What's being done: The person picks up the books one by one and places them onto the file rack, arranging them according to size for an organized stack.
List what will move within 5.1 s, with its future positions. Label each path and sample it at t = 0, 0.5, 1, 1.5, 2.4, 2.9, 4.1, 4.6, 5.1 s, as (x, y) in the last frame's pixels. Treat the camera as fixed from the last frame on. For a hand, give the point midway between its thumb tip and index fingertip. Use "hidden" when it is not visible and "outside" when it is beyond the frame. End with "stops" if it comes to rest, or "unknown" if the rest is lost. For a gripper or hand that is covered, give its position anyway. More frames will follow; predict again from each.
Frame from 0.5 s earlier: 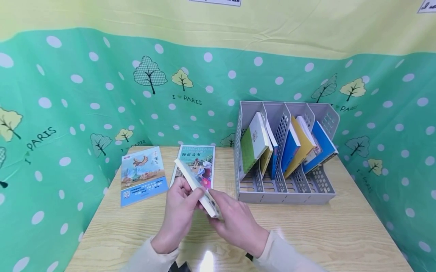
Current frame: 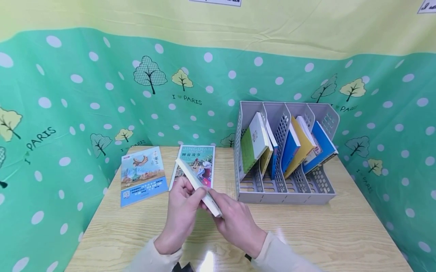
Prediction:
pale green paperback book: (199, 189) (203, 188) (221, 179) (244, 171) (274, 172) (282, 170) (281, 169) (273, 165) (266, 161)
left hand: (197, 192) (204, 189) (200, 194) (191, 198) (179, 180) (175, 177) (180, 182) stops
right hand: (208, 201) (210, 199) (225, 194) (248, 185) (280, 181) (286, 177) (285, 171) (275, 168) (267, 167)

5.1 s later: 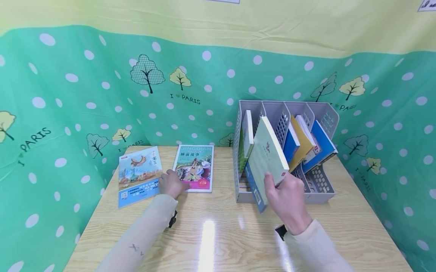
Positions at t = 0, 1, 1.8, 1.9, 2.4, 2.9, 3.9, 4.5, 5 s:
pale green paperback book: (266, 161) (260, 145) (254, 131) (256, 132) (253, 133) (251, 132) (249, 134) (250, 138) (253, 140)
right hand: (267, 167) (258, 148) (250, 144) (250, 143) (247, 143) (245, 144) (246, 147) (249, 155) (250, 161)

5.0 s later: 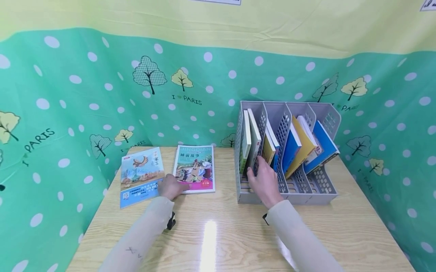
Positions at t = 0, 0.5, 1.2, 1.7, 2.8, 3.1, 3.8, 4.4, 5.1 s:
teal and pink illustrated storybook: (194, 168) (194, 170) (194, 172) (194, 176) (199, 180) (201, 178) (205, 179) (215, 183) (215, 184)
left hand: (178, 186) (176, 185) (176, 184) (175, 188) (180, 199) (181, 201) (184, 204) (190, 211) (202, 222)
right hand: (251, 162) (250, 169) (247, 180) (243, 183) (231, 173) (224, 168) (216, 161) (213, 165) (214, 169)

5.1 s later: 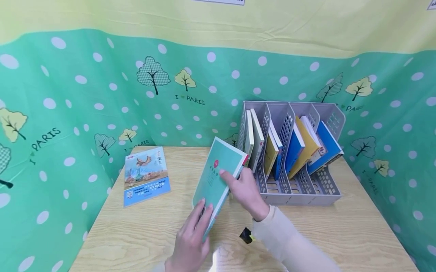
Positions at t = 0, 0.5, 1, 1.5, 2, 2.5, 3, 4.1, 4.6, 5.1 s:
teal and pink illustrated storybook: (217, 184) (217, 183) (222, 181) (234, 181) (253, 177) (273, 180) (291, 180) (286, 160) (282, 158) (282, 157)
left hand: (205, 221) (213, 223) (212, 224) (194, 212) (167, 197) (140, 193) (133, 192) (131, 197) stops
right hand: (217, 169) (217, 174) (223, 174) (236, 178) (256, 178) (277, 181) (298, 179) (291, 161) (286, 156) (287, 154)

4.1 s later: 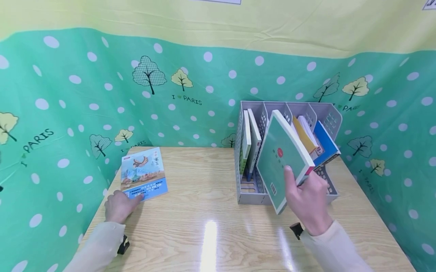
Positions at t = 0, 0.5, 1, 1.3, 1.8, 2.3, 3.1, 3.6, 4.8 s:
teal and pink illustrated storybook: (283, 161) (279, 159) (279, 157) (275, 154) (268, 147) (262, 142) (257, 137) stops
right hand: (289, 161) (283, 156) (284, 154) (279, 150) (269, 142) (260, 141) (254, 140) (253, 139) (251, 143)

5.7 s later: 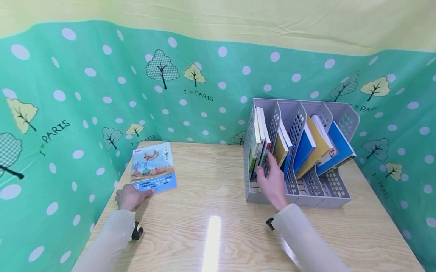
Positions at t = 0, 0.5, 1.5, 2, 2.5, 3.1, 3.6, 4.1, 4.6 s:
light blue illustrated book: (153, 169) (152, 171) (153, 171) (155, 170) (163, 168) (175, 168) (184, 170) (190, 173) (197, 176)
left hand: (137, 194) (137, 191) (133, 188) (133, 185) (142, 184) (153, 186) (162, 191) (167, 196) (172, 200)
right hand: (261, 158) (264, 166) (259, 175) (258, 175) (256, 175) (251, 172) (248, 168) (241, 165) (234, 165)

